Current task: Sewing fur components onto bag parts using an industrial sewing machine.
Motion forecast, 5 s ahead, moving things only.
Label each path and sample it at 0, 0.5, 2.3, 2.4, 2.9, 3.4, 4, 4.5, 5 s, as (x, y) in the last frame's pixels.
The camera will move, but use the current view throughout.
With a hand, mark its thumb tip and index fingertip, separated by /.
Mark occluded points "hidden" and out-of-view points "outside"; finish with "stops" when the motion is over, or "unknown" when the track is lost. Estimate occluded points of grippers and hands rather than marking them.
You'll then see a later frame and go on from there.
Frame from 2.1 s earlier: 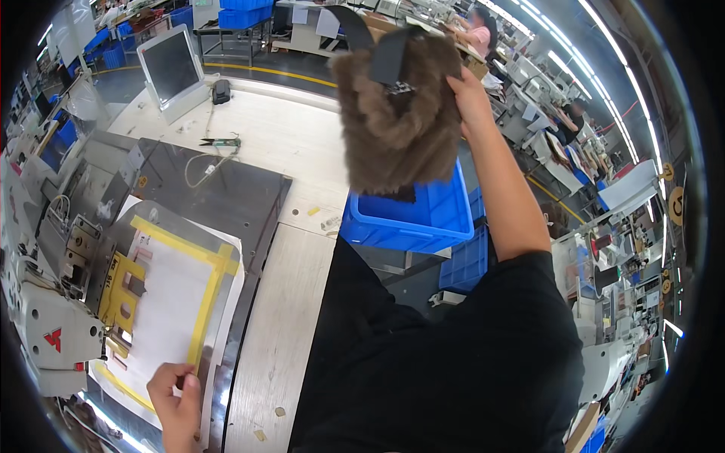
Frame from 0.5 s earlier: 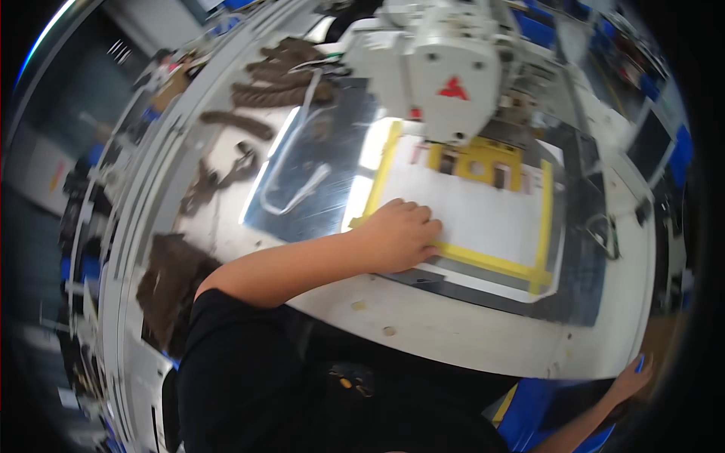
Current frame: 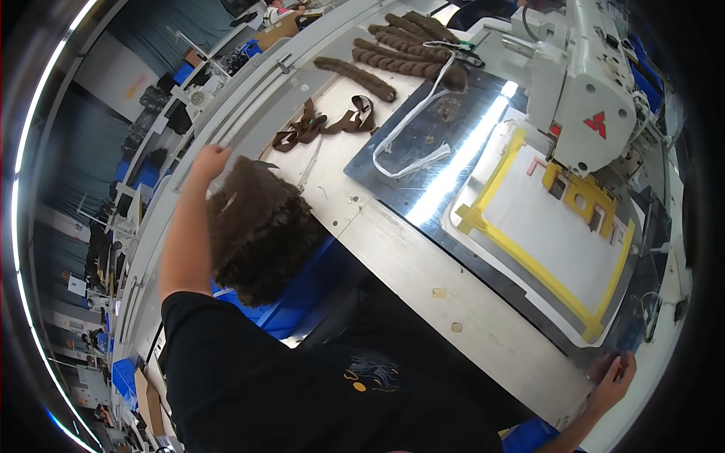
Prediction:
brown fur bag panel with black straps: (252, 215) (252, 218) (573, 251) (576, 259) (565, 280) (525, 302) (501, 309) stops
left hand: (226, 157)/(220, 160) (223, 199)/(214, 199) (543, 187)/(555, 166) (548, 194)/(560, 172) (532, 214)/(555, 137) (491, 247)/(525, 205) (523, 212)/(529, 199) (521, 175)/(520, 166) (514, 168)/(516, 150)
right hand: (622, 358)/(630, 350) (618, 359)/(622, 354) (615, 284)/(629, 243) (616, 291)/(630, 255) (612, 341)/(635, 333) (591, 334)/(604, 307) (570, 258)/(570, 238) (562, 234)/(572, 240) (600, 255)/(603, 270)

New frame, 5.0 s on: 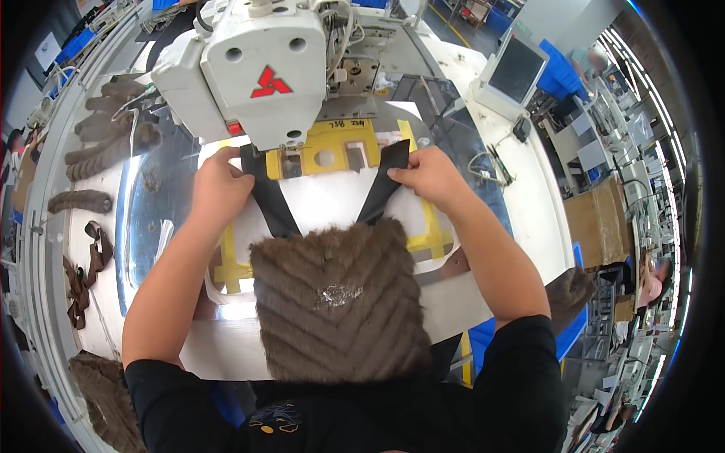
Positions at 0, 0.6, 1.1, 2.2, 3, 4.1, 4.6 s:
brown fur bag panel with black straps: (338, 301) (329, 265) (330, 261) (336, 242) (332, 244) (337, 241) (341, 240)
left hand: (244, 179)/(237, 158) (248, 137)/(241, 124) (248, 189)/(237, 171) (267, 203)/(260, 181) (259, 204)/(249, 184) (266, 210)/(262, 177) (266, 204)/(261, 173)
right hand: (392, 174)/(407, 181) (388, 125)/(401, 136) (411, 164)/(412, 150) (388, 183)/(385, 166) (382, 194)/(380, 167) (403, 183)/(393, 161) (404, 182)/(396, 157)

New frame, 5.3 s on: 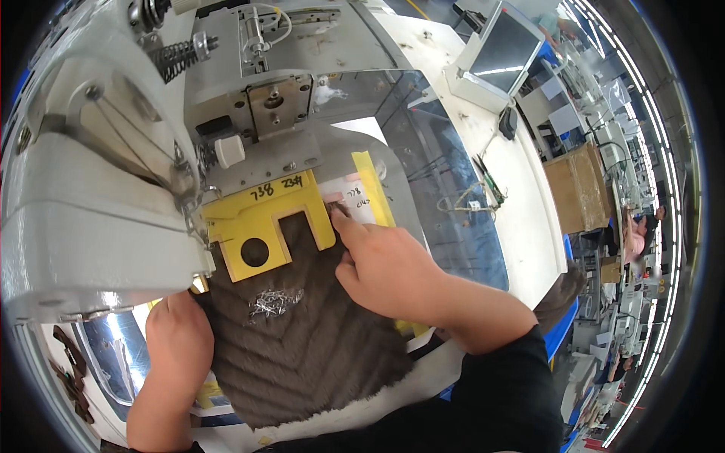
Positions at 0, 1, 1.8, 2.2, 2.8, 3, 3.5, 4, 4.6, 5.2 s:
brown fur bag panel with black straps: (300, 328) (304, 316) (299, 303) (299, 302) (313, 397) stops
brown fur handle strip: (34, 310) (34, 310) (34, 310) hidden (164, 426) (265, 362) (284, 371) (308, 414) (306, 446) outside
left hand: (186, 305)/(185, 290) (205, 293)/(191, 258) (49, 291)/(48, 284) (42, 284)/(38, 268) (286, 336)/(293, 297) (215, 304)/(211, 297) (256, 351)/(244, 342) (283, 407)/(240, 382) (291, 408)/(272, 409) (301, 418)/(287, 418)
right hand: (349, 262)/(340, 216) (365, 240)/(350, 203) (362, 235)/(344, 197) (361, 238)/(346, 196) (346, 370)/(332, 345) (484, 260)/(474, 233) (315, 351)/(311, 321) (352, 330)/(332, 310) (316, 415)/(298, 405) (318, 407)/(320, 391)

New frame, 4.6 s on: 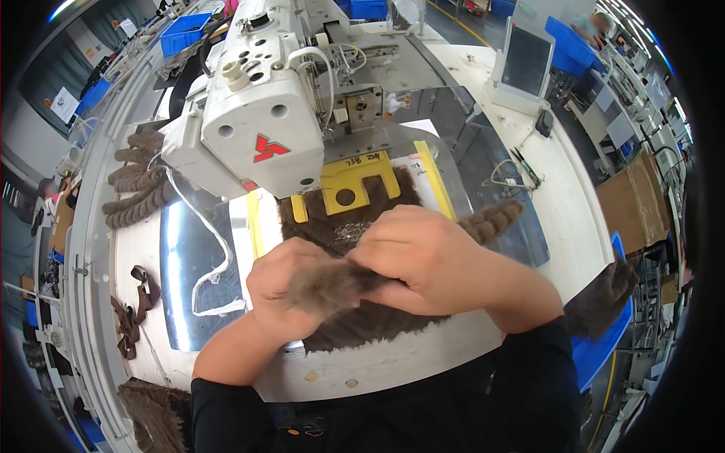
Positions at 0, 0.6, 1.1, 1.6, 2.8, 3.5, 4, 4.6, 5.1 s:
brown fur handle strip: (357, 275) (341, 279) (328, 252) (360, 306) (325, 298) (326, 264) (331, 257) (321, 264) (322, 267)
left hand: (351, 293)/(340, 268) (358, 289)/(349, 271) (335, 229)/(334, 211) (371, 272)/(364, 262) (310, 248)/(326, 218) (310, 232)/(319, 207) (309, 232)/(317, 210) (308, 237)/(313, 221) (306, 240)/(314, 224)
right hand: (370, 294)/(359, 264) (373, 292)/(377, 275) (376, 291)/(411, 276) (364, 273)/(357, 244) (325, 202)/(326, 174) (328, 195)/(341, 189) (333, 191)/(343, 185) (347, 224)/(330, 213) (347, 220)/(341, 218)

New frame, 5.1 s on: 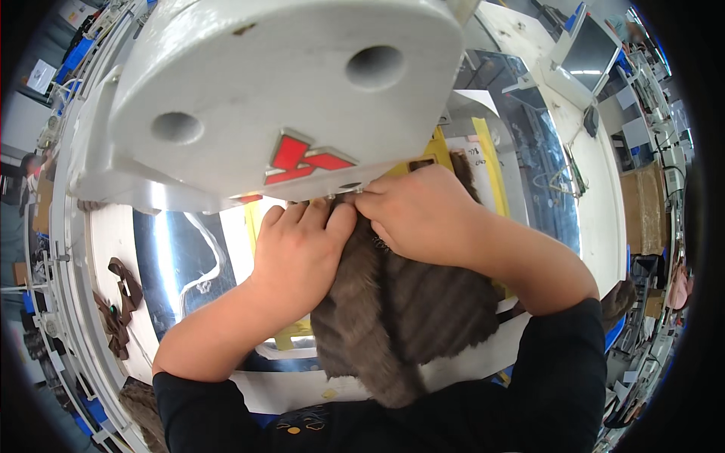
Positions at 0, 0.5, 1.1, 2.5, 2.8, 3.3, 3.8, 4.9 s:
brown fur handle strip: (362, 308) (359, 307) (354, 307) (382, 307) (390, 301) (386, 300) (364, 304) (345, 315)
left hand: (322, 238)/(333, 217) (326, 234)/(333, 213) (322, 246)/(341, 206) (340, 256)/(348, 208) (341, 241)/(347, 193) (329, 239)/(335, 193) (315, 233)/(324, 178) (284, 247)/(311, 190)
right hand: (380, 215)/(370, 211) (373, 214)/(369, 208) (384, 215)/(363, 202) (386, 178)/(368, 174) (392, 160)/(381, 150) (381, 156)/(374, 133) (391, 210)/(349, 196) (371, 224)/(353, 220)

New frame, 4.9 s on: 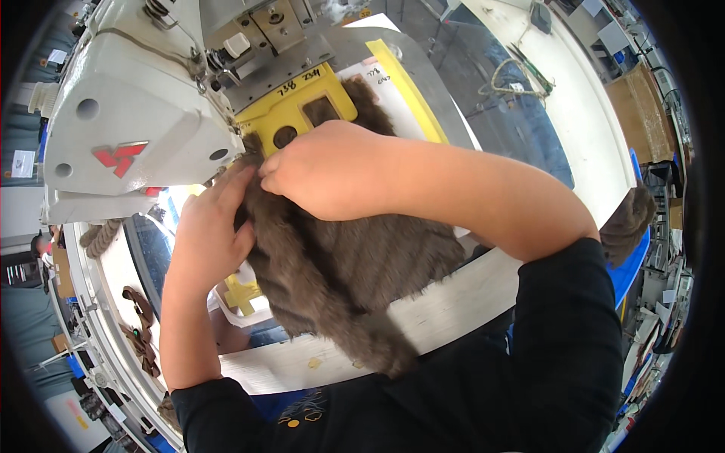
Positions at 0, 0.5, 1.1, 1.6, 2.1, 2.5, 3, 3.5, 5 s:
brown fur handle strip: (306, 277) (308, 285) (314, 283) (318, 275) (207, 336) (201, 356) (240, 368) (270, 324) (323, 312)
left hand: (236, 227)/(245, 170) (248, 235)/(252, 179) (250, 232)/(254, 178) (324, 323)/(340, 290) (229, 364)/(203, 351) (217, 407)/(196, 398) (287, 421)/(266, 427) (363, 428)/(324, 409) (324, 299)/(311, 300)
right hand: (301, 183)/(290, 185) (309, 195)/(309, 193) (302, 194)/(298, 193) (306, 193)/(290, 187) (316, 198)/(290, 191) (311, 232)/(286, 222) (279, 413)/(309, 402) (354, 387)/(381, 377) (350, 334)/(324, 317)

